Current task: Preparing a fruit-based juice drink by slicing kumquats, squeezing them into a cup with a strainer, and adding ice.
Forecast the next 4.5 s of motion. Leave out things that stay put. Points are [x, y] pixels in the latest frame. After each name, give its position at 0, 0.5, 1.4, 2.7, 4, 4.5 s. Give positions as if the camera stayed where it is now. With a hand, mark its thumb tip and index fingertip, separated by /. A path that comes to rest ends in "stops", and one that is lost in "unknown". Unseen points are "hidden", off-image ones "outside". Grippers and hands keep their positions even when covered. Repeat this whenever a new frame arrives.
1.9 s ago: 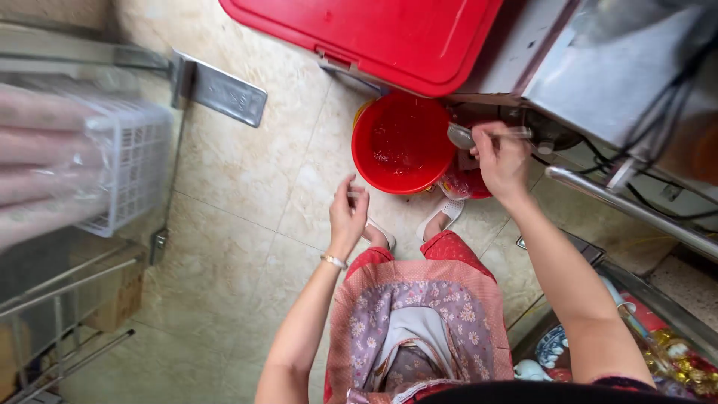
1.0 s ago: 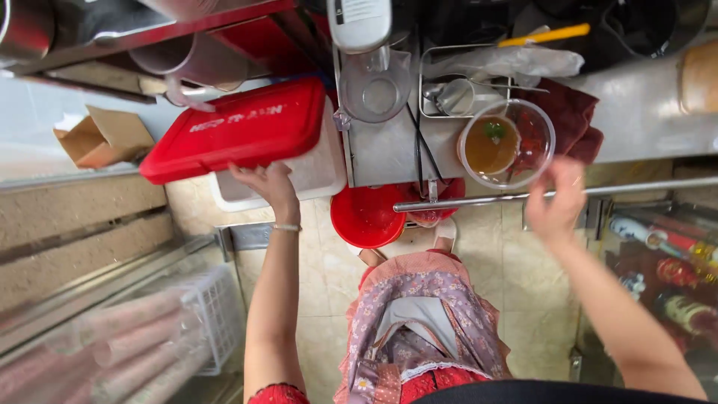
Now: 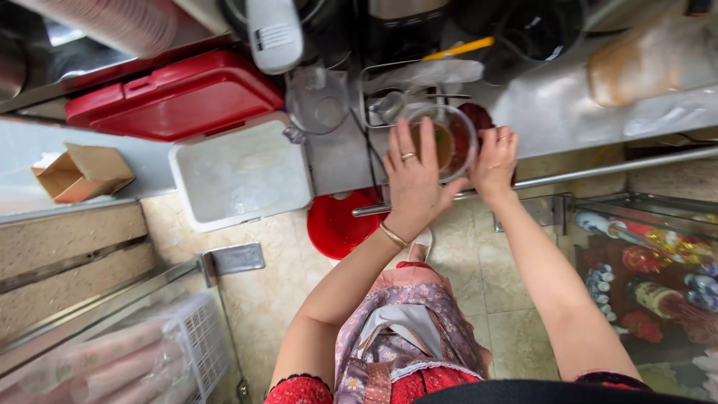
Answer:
clear plastic cup of juice: [435, 144] [384, 181] [254, 234] [248, 235] [253, 191] [215, 236]
dark red cloth: [477, 123] [424, 146] [403, 159] stops
white plastic ice scoop: hidden hidden [175, 189] [255, 168] [155, 190] [253, 184]
left hand: [471, 186]/[430, 120] [409, 223]/[360, 181] [223, 253]/[169, 243] [212, 239]/[163, 228] [220, 206]/[166, 190] [184, 236]/[115, 234]
right hand: [476, 143]/[483, 133] [428, 173]/[430, 149] [273, 219]/[272, 207] [277, 165]/[282, 167] [209, 192]/[219, 184] [273, 174]/[281, 174]

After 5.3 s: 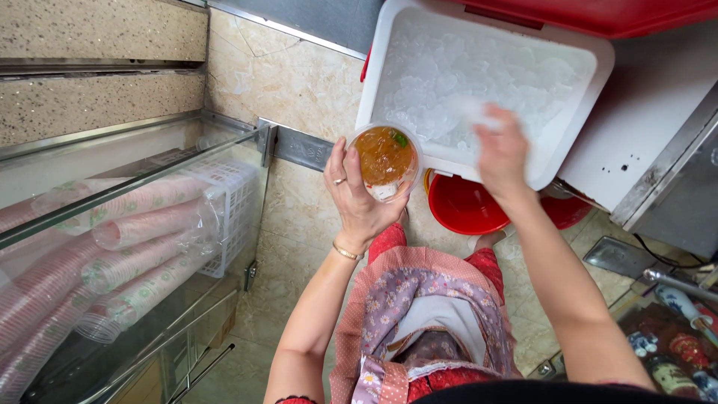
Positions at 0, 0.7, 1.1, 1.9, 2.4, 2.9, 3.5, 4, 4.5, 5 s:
clear plastic cup of juice: [383, 160] [388, 158] [387, 163] [439, 158] [405, 159] [402, 148] [406, 143] [470, 129] [411, 160] [391, 177]
white plastic ice scoop: [471, 116] [467, 124] [451, 121] [515, 175] [485, 114] [452, 117] [499, 109] [550, 142] [449, 117] [434, 121]
left hand: [406, 178]/[352, 147] [411, 177]/[359, 144] [408, 186]/[356, 150] [455, 181]/[420, 131] [429, 170]/[379, 133] [430, 172]/[377, 132] [433, 163]/[383, 123] [485, 158]/[465, 101] [434, 178]/[386, 145] [414, 197]/[359, 165]
right hand: [490, 121]/[502, 104] [485, 109]/[493, 112] [476, 101]/[477, 102] [492, 198]/[516, 159] [498, 99]/[511, 111] [466, 97]/[470, 90] [548, 95]/[540, 100] [555, 158]/[572, 140] [480, 101]/[486, 101] [458, 106]/[459, 109]

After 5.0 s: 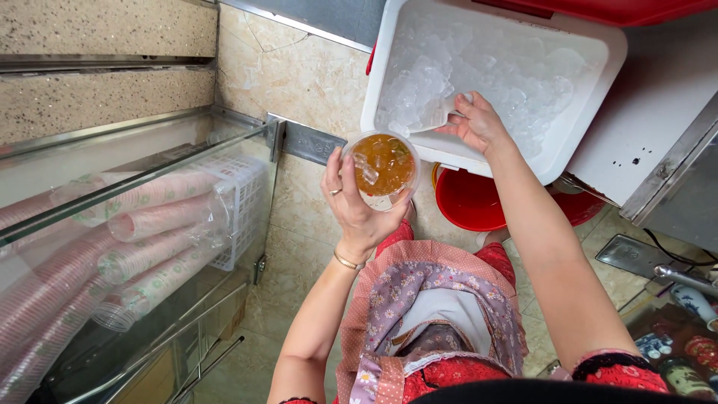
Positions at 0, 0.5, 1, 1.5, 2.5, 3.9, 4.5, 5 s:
clear plastic cup of juice: [381, 168] [402, 152] [424, 151] [411, 153] [477, 147] [436, 164] [517, 113] [492, 131]
white plastic ice scoop: [432, 113] [518, 102] [541, 100] [436, 98] [562, 166] [486, 98] [587, 119] [617, 90]
left hand: [406, 189]/[347, 155] [427, 170]/[377, 133] [444, 174]/[398, 134] [435, 175]/[381, 138] [491, 172]/[447, 134] [454, 191]/[410, 157] [512, 149]/[490, 89] [491, 163]/[463, 113]
right hand: [457, 99]/[458, 101] [575, 93]/[568, 92] [577, 108]/[585, 103] [472, 88]/[471, 87] [575, 211]/[603, 193] [536, 91]/[527, 92] [659, 105]/[641, 113] [678, 92]/[656, 92]

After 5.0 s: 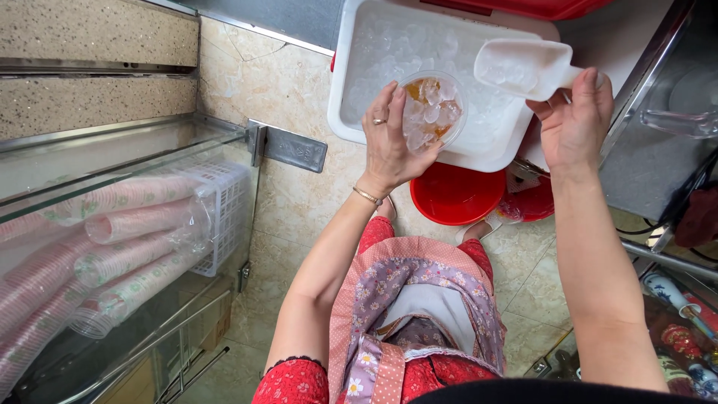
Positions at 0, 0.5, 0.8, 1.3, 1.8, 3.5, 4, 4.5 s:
red cooler lid: [527, 8] [448, 51] [417, 69] stops
clear plastic cup of juice: [430, 111] [434, 207] [517, 296] outside outside hidden hidden hidden
dark red cloth: [701, 219] [701, 219] [701, 219] outside outside stops
white plastic ice scoop: [527, 67] [473, 92] hidden hidden hidden hidden hidden hidden
left hand: [436, 144]/[399, 92] [434, 225]/[404, 187] [489, 301]/[494, 268] outside outside unknown

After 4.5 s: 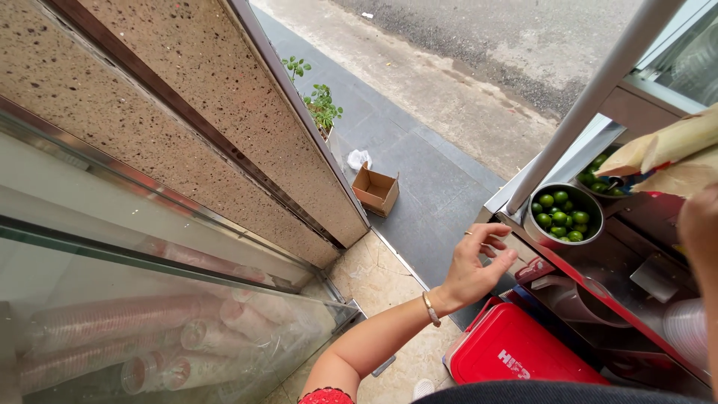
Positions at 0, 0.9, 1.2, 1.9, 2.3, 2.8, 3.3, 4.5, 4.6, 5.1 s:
left hand: [515, 255]/[509, 229] outside outside outside outside outside outside outside outside outside
right hand: [694, 187]/[685, 187] outside outside outside outside outside outside outside outside outside

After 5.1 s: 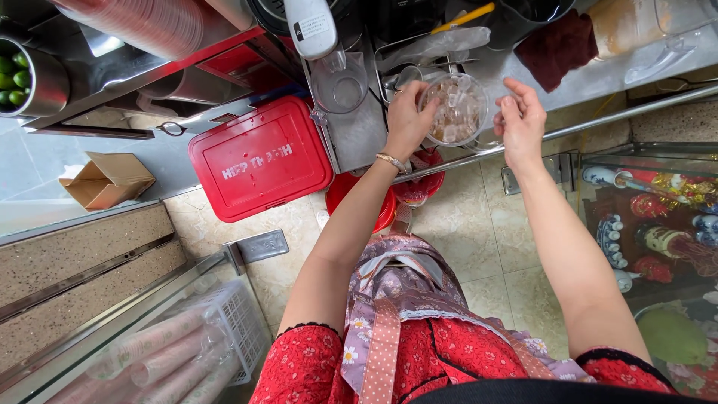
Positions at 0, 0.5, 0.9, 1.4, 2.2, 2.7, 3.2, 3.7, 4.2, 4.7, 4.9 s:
clear plastic dome lid: [457, 108] [459, 109] [457, 108] [458, 105] [474, 104] [456, 111] [398, 154] hidden hidden hidden hidden
left hand: [438, 102]/[428, 88] [427, 111]/[425, 88] [437, 114]/[424, 87] [430, 118]/[437, 77] [482, 136]/[491, 86] [493, 131]/[495, 92] [238, 159]/[196, 134] [31, 81]/outside outside outside outside
right hand: [503, 100]/[504, 83] [492, 86]/[492, 67] [476, 89]/[475, 72] [479, 93]/[475, 74] [512, 100]/[484, 86] [508, 125]/[510, 108] [271, 165]/[262, 151] outside [39, 46]/[22, 32] [61, 170]/[48, 161] [28, 235]/[12, 225]

